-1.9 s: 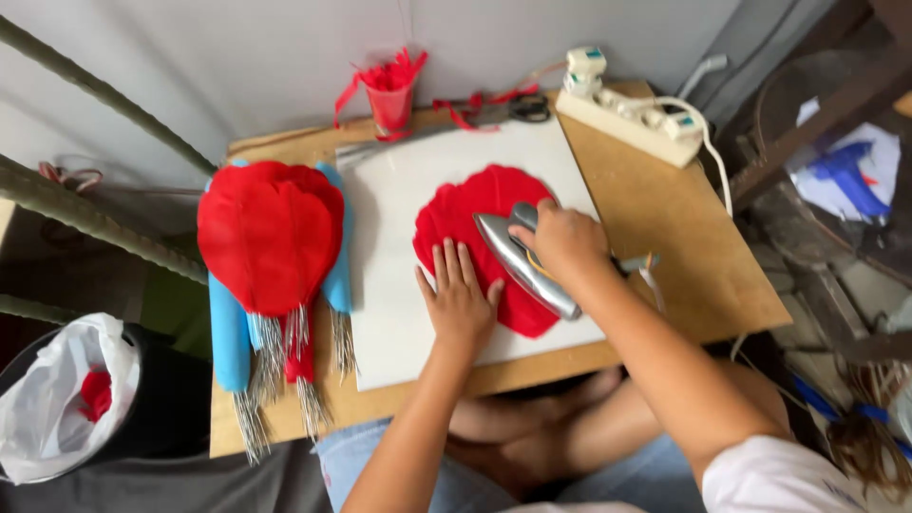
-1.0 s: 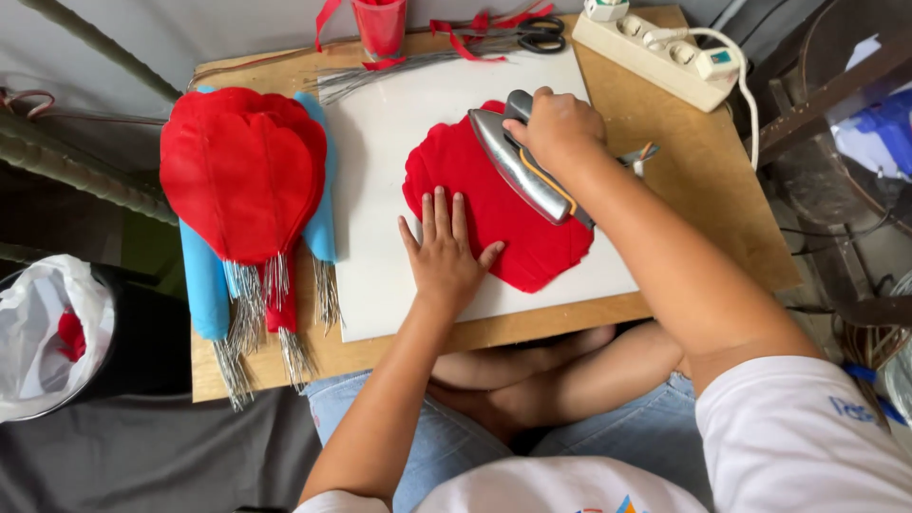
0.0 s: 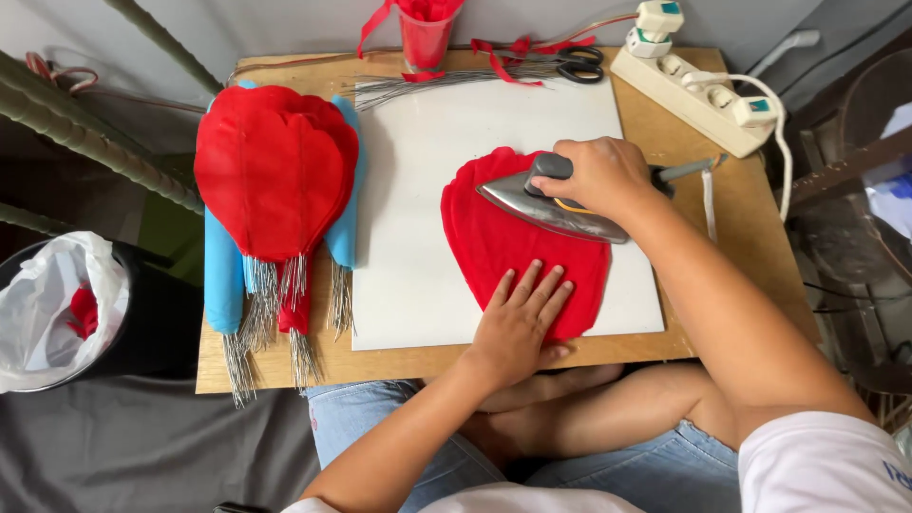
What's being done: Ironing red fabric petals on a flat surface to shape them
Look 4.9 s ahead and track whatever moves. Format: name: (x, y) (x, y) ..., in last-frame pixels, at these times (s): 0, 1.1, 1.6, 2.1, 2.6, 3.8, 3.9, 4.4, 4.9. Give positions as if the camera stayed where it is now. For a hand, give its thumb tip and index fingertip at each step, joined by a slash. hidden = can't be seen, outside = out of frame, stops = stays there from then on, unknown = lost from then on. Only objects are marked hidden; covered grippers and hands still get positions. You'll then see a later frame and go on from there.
silver and grey clothes iron: (563, 202) (516, 188) (510, 195) (513, 217) (515, 224) (527, 256) (530, 260) (533, 260) (525, 230)
layered red fabric petals without wires: (524, 242) (522, 257) (522, 257) (522, 257) (522, 257) (521, 249) (521, 249) (523, 243) (516, 219)
left hand: (566, 355)/(569, 283) (565, 360)/(570, 286) (581, 428)/(585, 343) (467, 143)/(487, 121) (490, 162)/(481, 170) (470, 179)/(479, 176) (470, 188)/(480, 177) (496, 203)/(481, 171) (487, 173)/(480, 151)
right hand: (538, 182)/(563, 168) (487, 177)/(521, 165) (473, 185)/(516, 171) (479, 221)/(510, 192) (483, 226)/(512, 199) (493, 256)/(530, 232) (497, 260)/(534, 237) (500, 262)/(537, 238) (494, 233)/(528, 210)

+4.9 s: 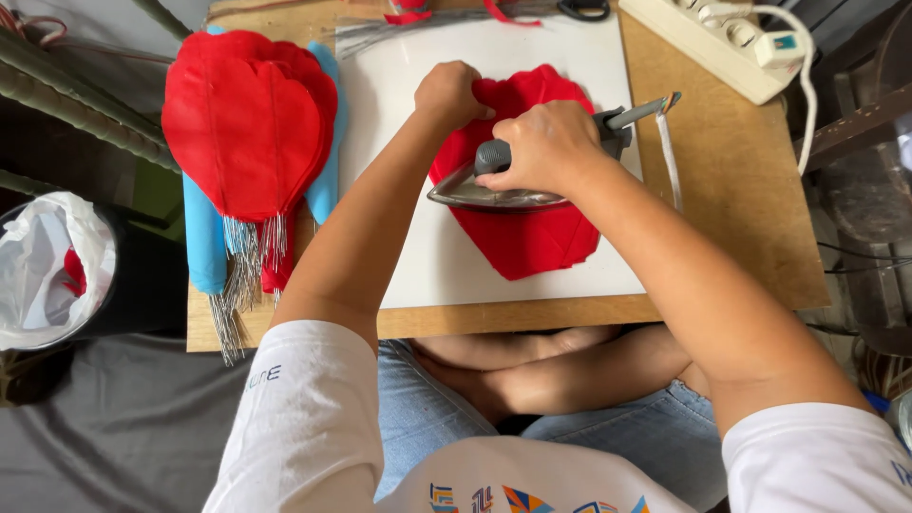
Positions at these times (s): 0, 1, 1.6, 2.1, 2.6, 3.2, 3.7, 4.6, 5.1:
silver and grey clothes iron: (519, 175) (524, 198) (528, 207) (529, 210) (530, 214) (532, 222) (536, 228) (632, 247) (525, 160)
layered red fabric petals without wires: (517, 168) (521, 154) (520, 151) (520, 151) (519, 150) (520, 147) (519, 147) (519, 152) (518, 162)
left hand: (482, 118)/(474, 92) (479, 108)/(470, 86) (481, 108)/(472, 86) (481, 106)/(472, 84) (480, 106)/(471, 85) (480, 104)/(471, 84) (479, 104)/(469, 85) (480, 91)/(470, 78) (460, 98)/(467, 78)
right hand: (485, 180)/(522, 154) (491, 202)/(531, 175) (493, 212)/(535, 186) (495, 215)/(538, 190) (495, 217)/(541, 195) (497, 223)/(544, 201) (497, 231)/(547, 211) (599, 248)/(644, 229) (490, 154)/(535, 136)

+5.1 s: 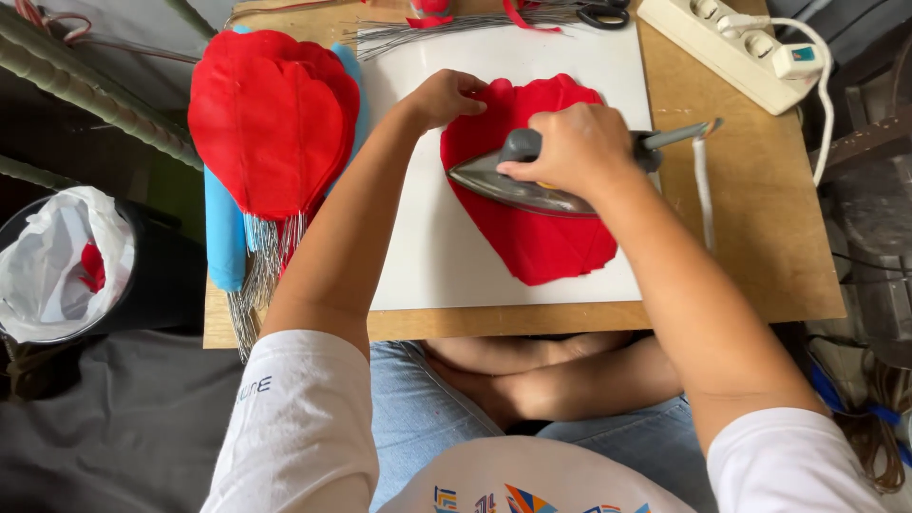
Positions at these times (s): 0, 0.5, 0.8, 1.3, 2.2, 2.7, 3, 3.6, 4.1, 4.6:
silver and grey clothes iron: (542, 174) (533, 179) (532, 178) (535, 182) (533, 199) (534, 208) (537, 214) (537, 222) (540, 227) (542, 231)
right hand: (507, 167)/(553, 150) (514, 183)/(539, 158) (544, 190)/(543, 158) (492, 177)/(541, 168) (493, 199)/(542, 185) (495, 208)/(543, 191) (496, 214)/(545, 198) (497, 224)/(547, 208) (500, 229)/(550, 211) (501, 233)/(552, 217)

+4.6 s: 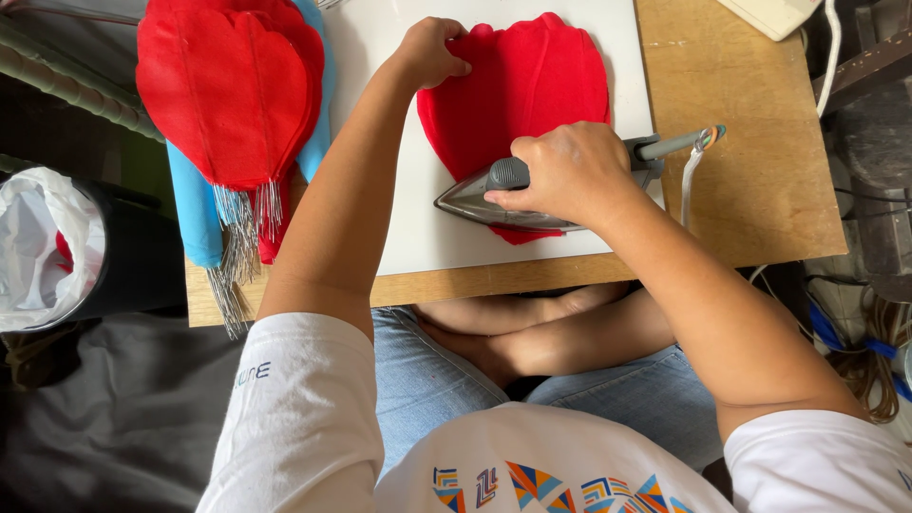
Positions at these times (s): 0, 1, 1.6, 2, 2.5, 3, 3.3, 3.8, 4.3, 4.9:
silver and grey clothes iron: (534, 191) (554, 227) (707, 97) (525, 78) (524, 69) (515, 52) (509, 57) (514, 40) (513, 36) (579, 78)
left hand: (459, 70)/(464, 35) (462, 68)/(466, 42) (572, 197)/(531, 141) (586, 260)/(552, 183) (579, 254)/(549, 184) (577, 248)/(549, 190) (575, 189)/(559, 124) (583, 186)/(552, 126) (583, 188)/(553, 128) (471, 183)/(447, 134)
right hand: (491, 196)/(545, 175) (517, 242)/(563, 212) (672, 68)/(741, 53) (486, 72)/(523, 39) (480, 57)/(525, 22) (469, 40)/(519, 11) (466, 44)/(509, 16) (462, 24)/outside (460, 9)/outside (523, 47)/(597, 19)

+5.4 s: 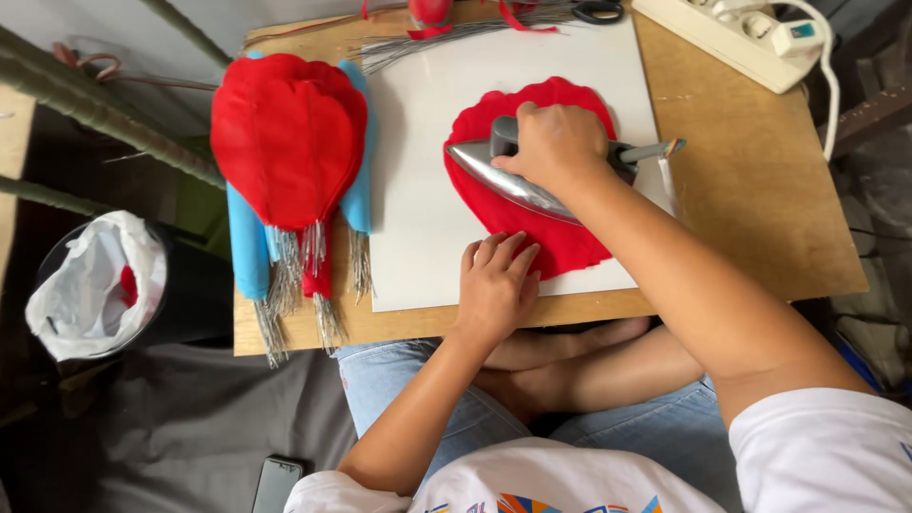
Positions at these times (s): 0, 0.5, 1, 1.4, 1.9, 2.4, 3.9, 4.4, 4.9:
silver and grey clothes iron: (530, 174) (532, 153) (532, 132) (534, 129) (648, 143) (601, 199) (586, 148) (600, 169) (593, 150)
layered red fabric petals without wires: (532, 177) (532, 177) (532, 177) (532, 177) (542, 183) (565, 182) stops
left hand: (537, 271)/(538, 243) (540, 283)/(537, 240) (536, 187)/(494, 146) (547, 192)/(494, 155) (554, 195)/(499, 160) (541, 194)/(513, 150) (553, 185)/(524, 147) stops
right hand: (501, 164)/(538, 131) (501, 131)/(539, 107) (500, 117)/(541, 86) (506, 108)/(546, 84) (617, 117)/(671, 96) (589, 165)/(632, 145) (573, 117)/(615, 109) (584, 138)/(632, 132) (578, 118)/(624, 111)

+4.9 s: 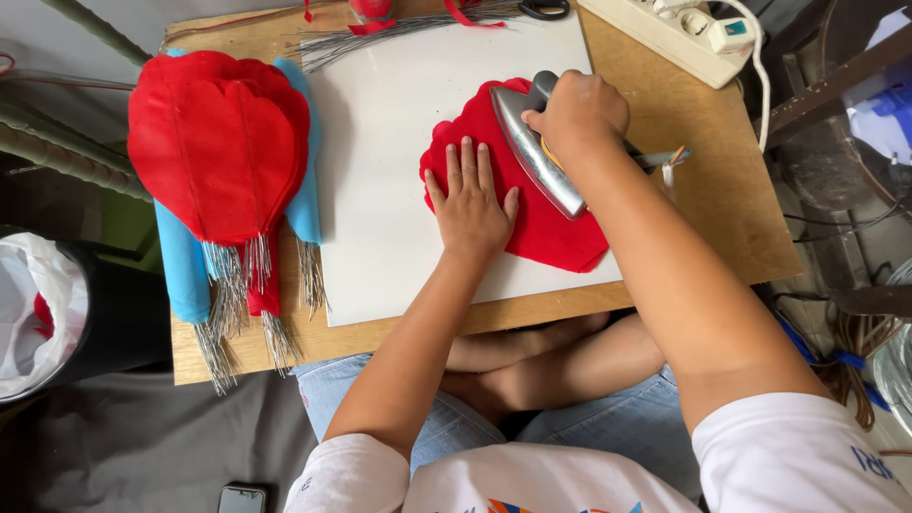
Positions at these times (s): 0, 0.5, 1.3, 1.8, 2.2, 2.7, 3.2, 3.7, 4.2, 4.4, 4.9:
silver and grey clothes iron: (546, 147) (552, 162) (564, 148) (655, 157) (517, 204) (503, 206) (542, 263) (723, 213) (688, 135) (659, 140) (588, 162)
layered red fabric petals without wires: (519, 177) (519, 177) (519, 177) (519, 177) (519, 177) (498, 175) (512, 172) (498, 187) (522, 185) (518, 188) (514, 215)
left hand: (516, 186)/(477, 146) (508, 185)/(475, 147) (514, 194)/(481, 154) (465, 147)/(468, 123) (496, 63)/(489, 80) (495, 114)/(478, 134) (504, 124)/(469, 154) (565, 206)/(524, 158) (585, 278)/(567, 227) (591, 278)/(578, 249) (493, 296)/(494, 283)
right hand: (529, 115)/(573, 106) (537, 128)/(580, 120) (548, 117)/(591, 103) (631, 129)/(696, 115) (474, 198)/(517, 172) (466, 210)/(502, 174) (510, 271)/(544, 236) (694, 202)/(748, 186) (667, 109)/(728, 98) (637, 111)/(706, 96) (563, 149)/(607, 117)

